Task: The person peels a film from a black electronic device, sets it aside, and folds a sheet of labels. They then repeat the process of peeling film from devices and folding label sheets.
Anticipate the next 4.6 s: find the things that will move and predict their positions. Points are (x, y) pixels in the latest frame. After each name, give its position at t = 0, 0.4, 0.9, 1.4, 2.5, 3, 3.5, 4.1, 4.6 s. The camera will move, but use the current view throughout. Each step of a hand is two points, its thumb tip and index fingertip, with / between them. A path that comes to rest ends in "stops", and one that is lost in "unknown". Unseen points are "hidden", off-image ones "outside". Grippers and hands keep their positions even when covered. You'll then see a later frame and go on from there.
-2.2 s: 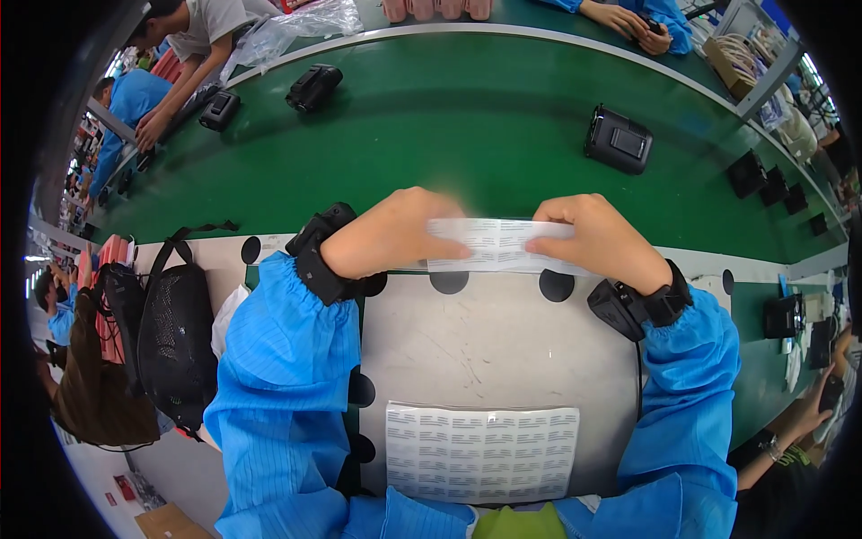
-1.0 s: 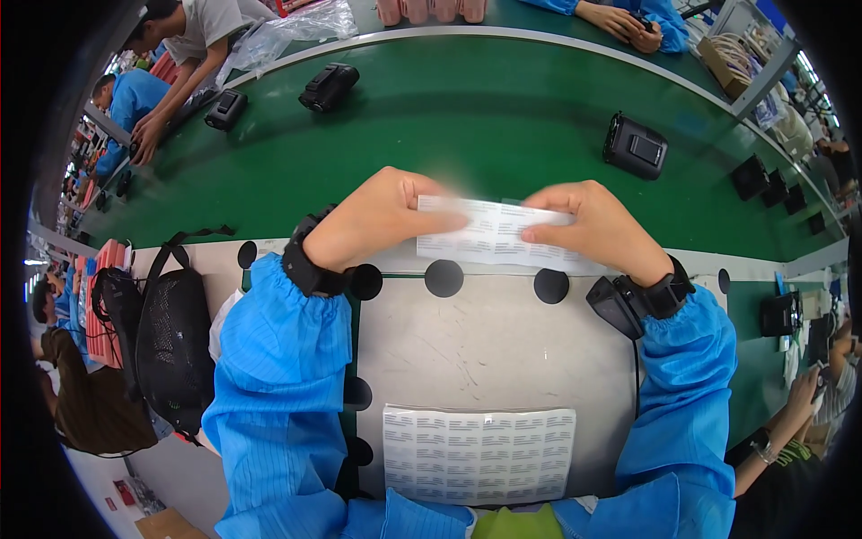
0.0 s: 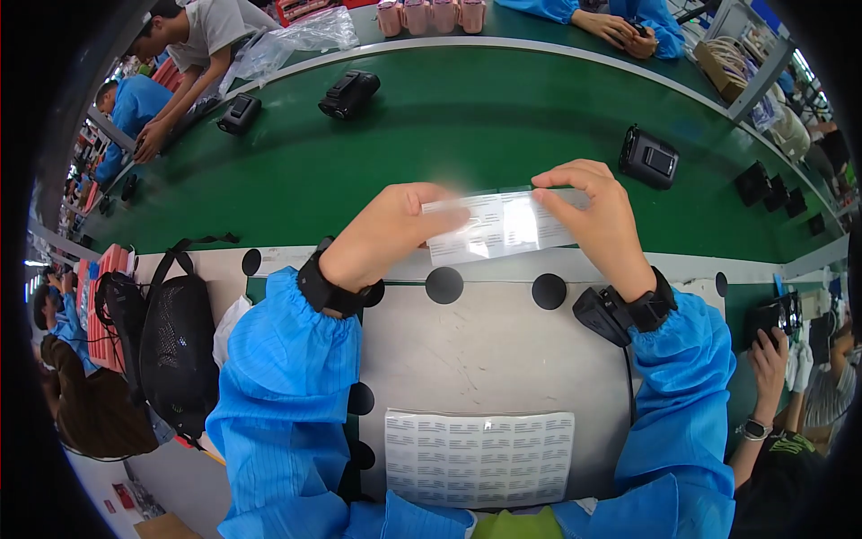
narrow white label strip: (504, 224) (495, 223) (495, 331) stops
black electronic device: (350, 94) (350, 94) (350, 94) (449, 129) (472, 218) (468, 223) (454, 226) (436, 227) (457, 252)
small clear film label: (516, 191) (512, 193) (531, 159) (552, 156) (526, 232) (511, 245) (498, 256) (487, 247) (495, 281)
left hand: (466, 216)/(468, 216) (455, 207)/(459, 212) (375, 120)/(340, 75) (395, 94)/(440, 115) (444, 194)/(453, 155) (486, 274)/(453, 160) (480, 267)/(440, 169) (460, 257)/(427, 172) (430, 250)/(442, 188)
right hand: (546, 196)/(545, 185) (539, 190)/(541, 182) (565, 165)/(559, 164) (571, 169)/(565, 157) (565, 228)/(569, 210) unknown

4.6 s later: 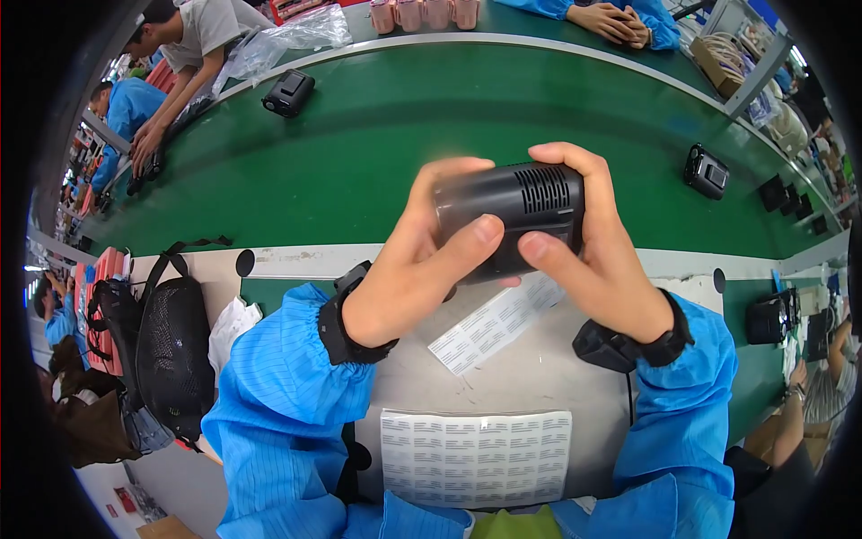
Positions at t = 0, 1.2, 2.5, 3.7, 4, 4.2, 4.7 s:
narrow white label strip: (512, 313) (538, 288) (500, 262) (490, 254) (509, 231) (510, 220) (519, 220)
black electronic device: (509, 218) (650, 164) stops
left hand: (487, 216)/(484, 166) (471, 276)/(467, 261) (459, 276)/(476, 250) (450, 258)/(452, 237) (454, 250)/(453, 234) (465, 241)/(465, 224) (474, 243)/(474, 227)
right hand: (516, 247)/(531, 144) (575, 168)/(580, 118) (515, 286)/(525, 263) (527, 270)/(530, 242) (515, 231)/(518, 197) (521, 211)/(520, 186) (518, 206)/(519, 191)

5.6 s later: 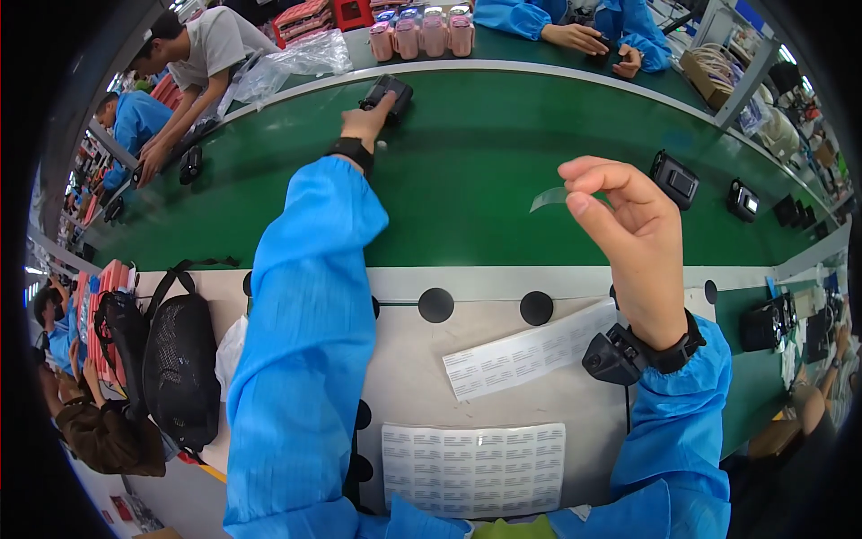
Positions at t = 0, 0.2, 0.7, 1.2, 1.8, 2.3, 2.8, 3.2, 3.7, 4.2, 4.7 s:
narrow white label strip: (533, 353) (533, 353) (533, 353) (533, 353) (533, 353) (533, 353) (533, 353) (533, 353) (533, 353) (543, 346) (550, 266)
black electronic device: (388, 98) (395, 94) (591, 231) (520, 231) (528, 220) (530, 219) (527, 217) (537, 223) (525, 203) (456, 115) (517, 131)
small clear film label: (547, 198) (554, 197) (560, 112) (550, 242) (542, 243) (542, 242) (542, 239) (554, 239) (530, 192) hidden hidden
left hand: (393, 99)/(350, 104) (395, 88)/(370, 101) (482, 210)/(495, 188) (484, 209)/(475, 168) (536, 261)/(482, 169) (531, 261)/(481, 173) (532, 259)/(483, 176) (519, 235)/(482, 174) (501, 179)/(483, 156) (446, 115)/(403, 92) (512, 266)/(517, 248)
right hand: (576, 197)/(573, 189) (579, 199)/(578, 191) (550, 224)/(584, 141) (577, 237)/(582, 220) (562, 242)/(571, 239) (558, 244)/(573, 242) (557, 237)/(572, 240) (593, 194)/(622, 144) (581, 185)/(561, 156) (537, 333)/(526, 313) (560, 257)/(554, 241)

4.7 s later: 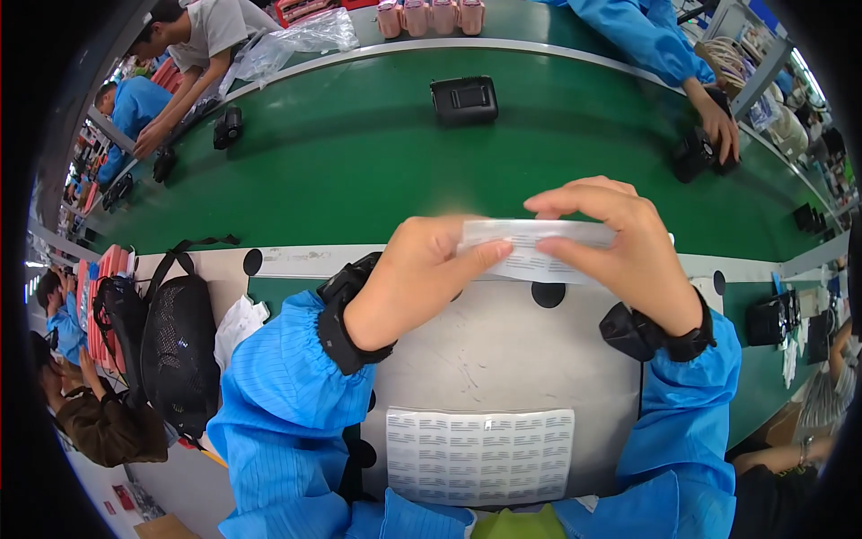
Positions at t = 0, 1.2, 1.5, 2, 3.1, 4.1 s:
narrow white label strip: (539, 249) (503, 228) (492, 259) (483, 257) (481, 256) (473, 285)
small clear film label: hidden (513, 157) (478, 183) (470, 201) (495, 213) (495, 207)
left hand: (502, 248)/(508, 229) (445, 229)/(464, 200) (450, 274)/(469, 238) (476, 284)/(476, 262) (466, 278)/(485, 249) (472, 282)/(467, 274)
right hand: (554, 239)/(548, 222) (561, 251)/(544, 165) (522, 266)/(493, 200) (512, 285)/(488, 217) (524, 261)/(512, 217) (516, 275)/(508, 216)

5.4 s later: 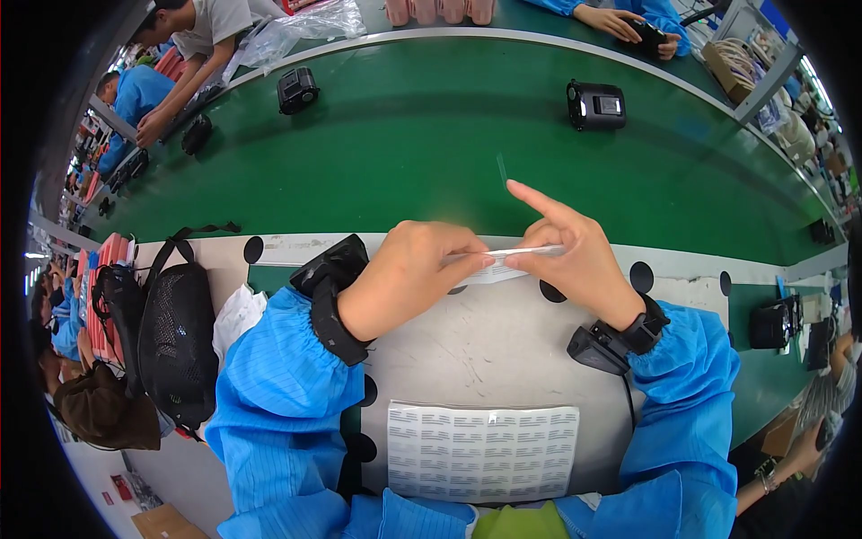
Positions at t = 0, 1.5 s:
narrow white label strip: (485, 264) (467, 253)
small clear film label: (502, 168) (536, 155)
left hand: (487, 263)/(476, 260) (413, 248)/(414, 235)
right hand: (513, 265)/(511, 185) (532, 250)/(545, 167)

